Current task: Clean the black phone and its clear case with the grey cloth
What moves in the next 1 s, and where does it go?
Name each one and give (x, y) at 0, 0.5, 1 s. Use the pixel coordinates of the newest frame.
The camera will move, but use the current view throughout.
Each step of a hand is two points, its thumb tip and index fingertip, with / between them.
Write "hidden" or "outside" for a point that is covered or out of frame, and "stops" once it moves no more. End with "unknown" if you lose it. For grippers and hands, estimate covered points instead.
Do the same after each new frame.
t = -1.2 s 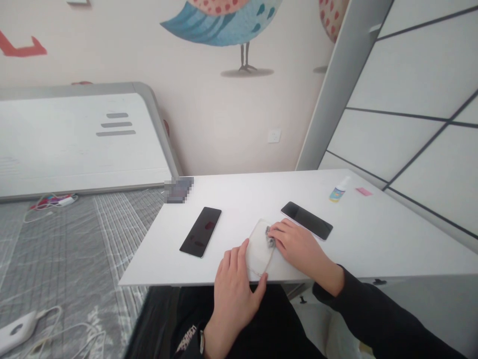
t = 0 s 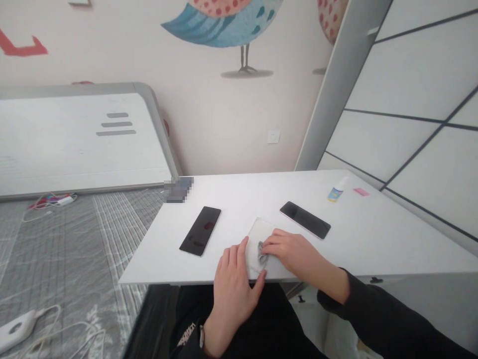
small grey cloth: (262, 252) (253, 241) (256, 261)
right hand: (269, 250)/(262, 256) (257, 241)/(251, 241) (252, 248)/(249, 247)

